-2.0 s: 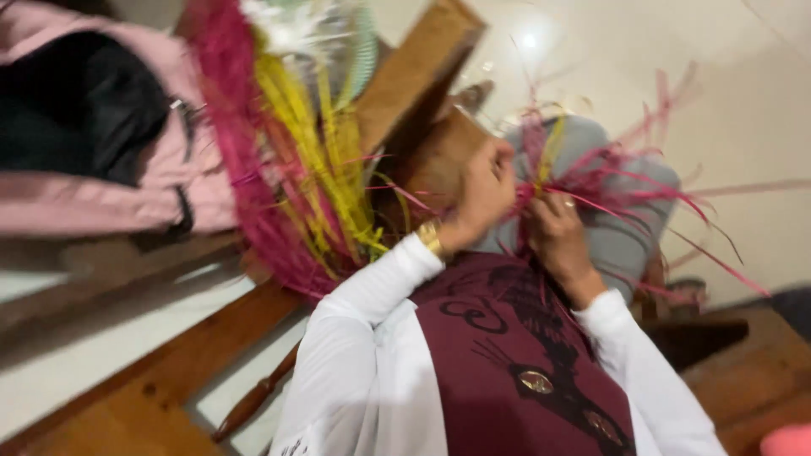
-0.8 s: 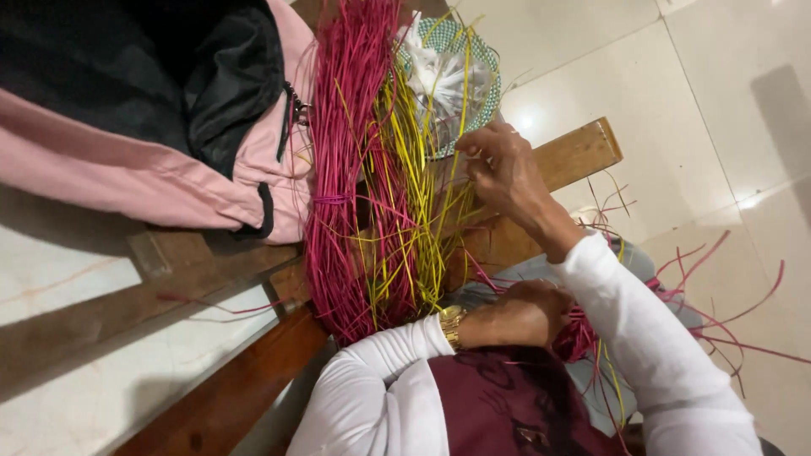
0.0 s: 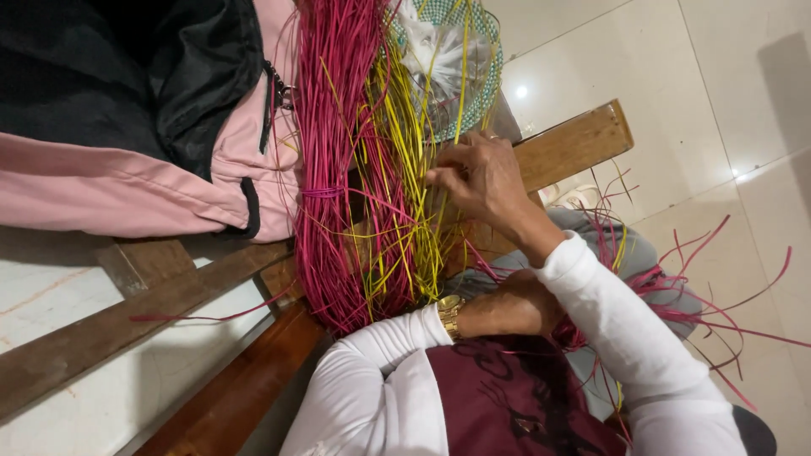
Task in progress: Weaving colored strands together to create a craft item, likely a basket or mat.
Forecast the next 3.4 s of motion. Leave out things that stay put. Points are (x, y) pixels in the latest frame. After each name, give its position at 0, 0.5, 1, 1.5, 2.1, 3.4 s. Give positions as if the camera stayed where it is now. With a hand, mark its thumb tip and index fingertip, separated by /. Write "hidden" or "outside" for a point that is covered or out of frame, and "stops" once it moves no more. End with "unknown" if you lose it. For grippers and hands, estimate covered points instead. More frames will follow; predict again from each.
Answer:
pink and yellow woven piece: (570, 329) (573, 337) (568, 335) (570, 337) (571, 336) (594, 327)
single yellow strand: hidden hidden hidden (433, 169) (439, 167) (555, 53)
left hand: (585, 308)/(567, 308) (570, 294)/(566, 300) (578, 301)/(568, 298) (587, 310)/(572, 291) (569, 302)/(558, 295) (581, 321)/(572, 315)
right hand: (432, 170)/(438, 173) (442, 171)/(429, 164) (424, 166)/(411, 169) (429, 168)/(428, 173) (445, 161)/(437, 152) (619, 119)/(617, 85)

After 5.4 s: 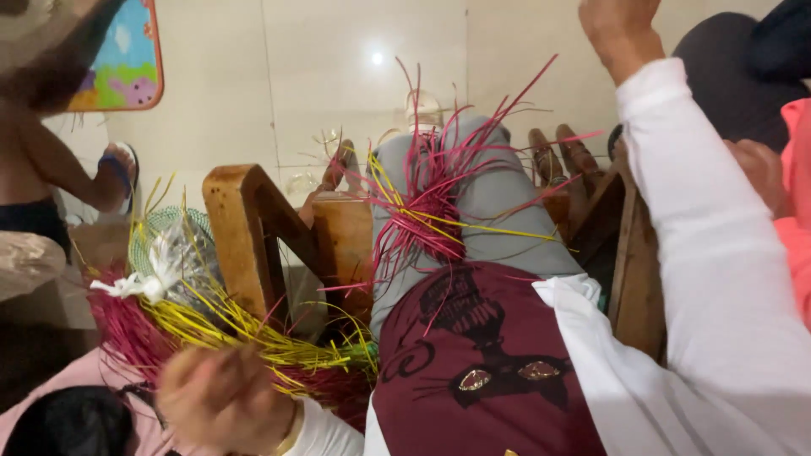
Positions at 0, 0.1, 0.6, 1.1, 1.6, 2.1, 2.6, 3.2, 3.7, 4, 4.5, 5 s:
pink and yellow woven piece: (428, 222) (428, 222) (428, 222) (428, 222) (428, 222) (428, 222) (428, 222) (428, 222) (407, 220) (410, 222) (421, 230) (413, 224)
single yellow strand: hidden hidden hidden (367, 248) (418, 14) (315, 99) (440, 115) (403, 160) (441, 175) (431, 177) hidden hidden
left hand: (293, 322)/(285, 331) (313, 292)/(313, 292) (365, 243)/(377, 229) (347, 288)/(359, 287) (306, 244)/(317, 247) (391, 203)/(396, 206) (366, 239)/(369, 228) (356, 215)/(359, 214) (390, 205)/(391, 202) (395, 202)/(397, 199) (390, 209)/(393, 208) (391, 201)/(395, 207)

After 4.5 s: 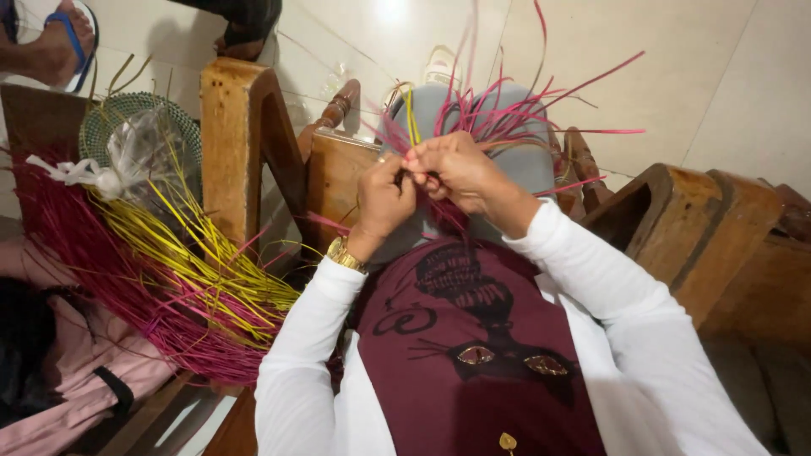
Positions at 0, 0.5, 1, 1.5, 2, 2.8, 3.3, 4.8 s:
pink and yellow woven piece: (437, 203) (428, 194) (420, 189) (409, 190) (422, 187) (411, 186) stops
left hand: (408, 172)/(412, 171) (413, 163)/(415, 171) (408, 165)/(411, 173) (401, 166)/(400, 174) (396, 167)/(400, 175) (388, 157)/(394, 152) (400, 163)/(399, 162) (401, 173)/(409, 172)
right hand: (410, 157)/(413, 159) (420, 165)/(423, 161) (422, 182)/(423, 180) (403, 182)/(399, 178) (448, 162)/(447, 163) (421, 175)/(417, 169) (424, 175)/(422, 176) (420, 177)/(425, 177)

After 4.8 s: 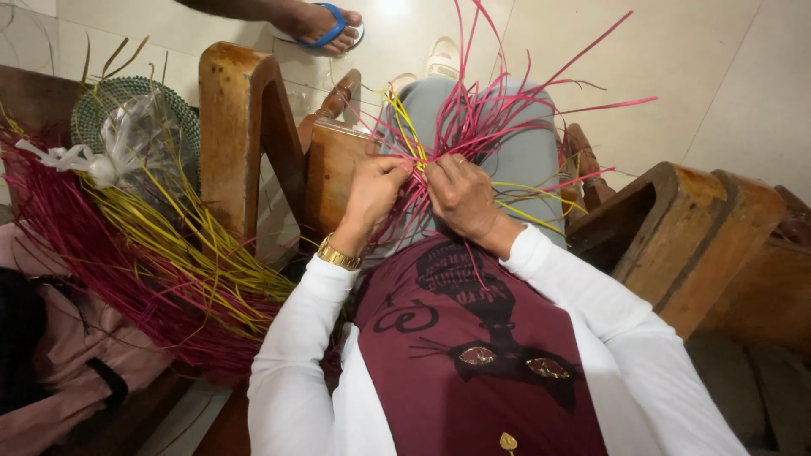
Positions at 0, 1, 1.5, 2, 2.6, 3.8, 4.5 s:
pink and yellow woven piece: (419, 187) (424, 189) (431, 190) (438, 194) (424, 186) (440, 185) (427, 179)
right hand: (425, 173)/(430, 173) (425, 182)/(414, 177) (426, 164)/(426, 172) (435, 125)/(418, 133) (423, 191)/(426, 188) (313, 237)/(309, 239) (410, 198)/(415, 200)

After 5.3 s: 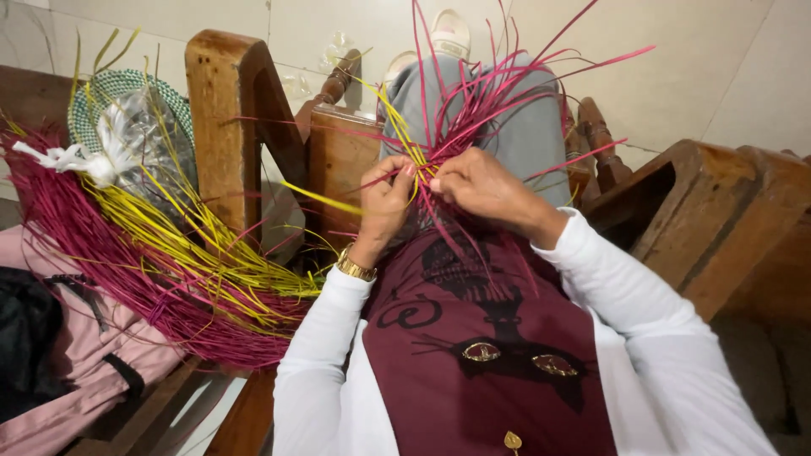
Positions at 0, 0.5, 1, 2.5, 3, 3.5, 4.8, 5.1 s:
pink and yellow woven piece: (433, 184) (438, 188) (439, 184) (443, 188) (452, 186) (442, 188) (442, 181) (449, 172)
left hand: (410, 163)/(416, 162) (415, 167)/(421, 165) (413, 170)/(419, 172) (418, 168)/(424, 171) stops
right hand: (439, 187)/(439, 196) (431, 169)/(426, 172) (417, 158)/(414, 161) (432, 168)/(435, 174) (470, 126)/(445, 138) (420, 176)/(422, 166) (427, 173)/(424, 171) (431, 227)/(435, 231)

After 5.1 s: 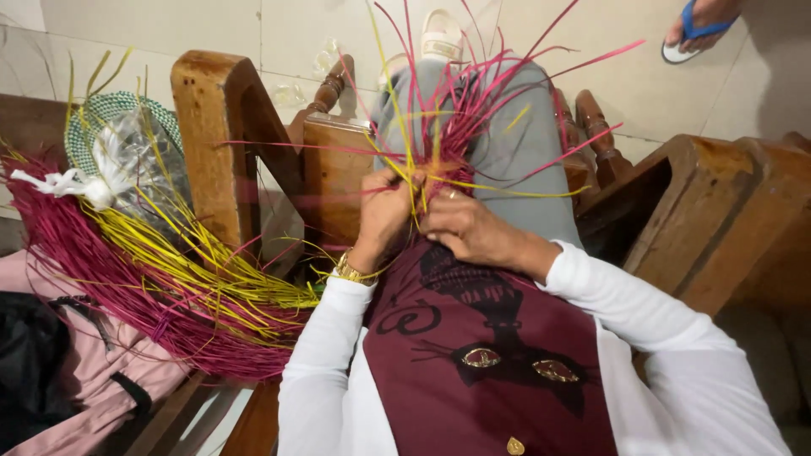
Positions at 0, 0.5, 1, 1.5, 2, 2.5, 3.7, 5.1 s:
pink and yellow woven piece: (441, 177) (440, 178) (444, 190) (440, 184) (447, 169) (452, 162) (439, 171) (438, 173)
left hand: (413, 174)/(420, 180) (423, 173)/(430, 178) (416, 180)/(421, 182) (422, 172)/(427, 185) (425, 164)/(426, 166) (415, 162)/(416, 168) (420, 166)/(425, 156) (414, 146)/(413, 130)
right hand: (425, 233)/(429, 238) (439, 195)/(446, 201) (412, 162)/(408, 160) (423, 179)/(429, 178) (423, 267)/(422, 256) (501, 285)/(455, 251) (412, 223)/(417, 168) (419, 152)/(417, 142)

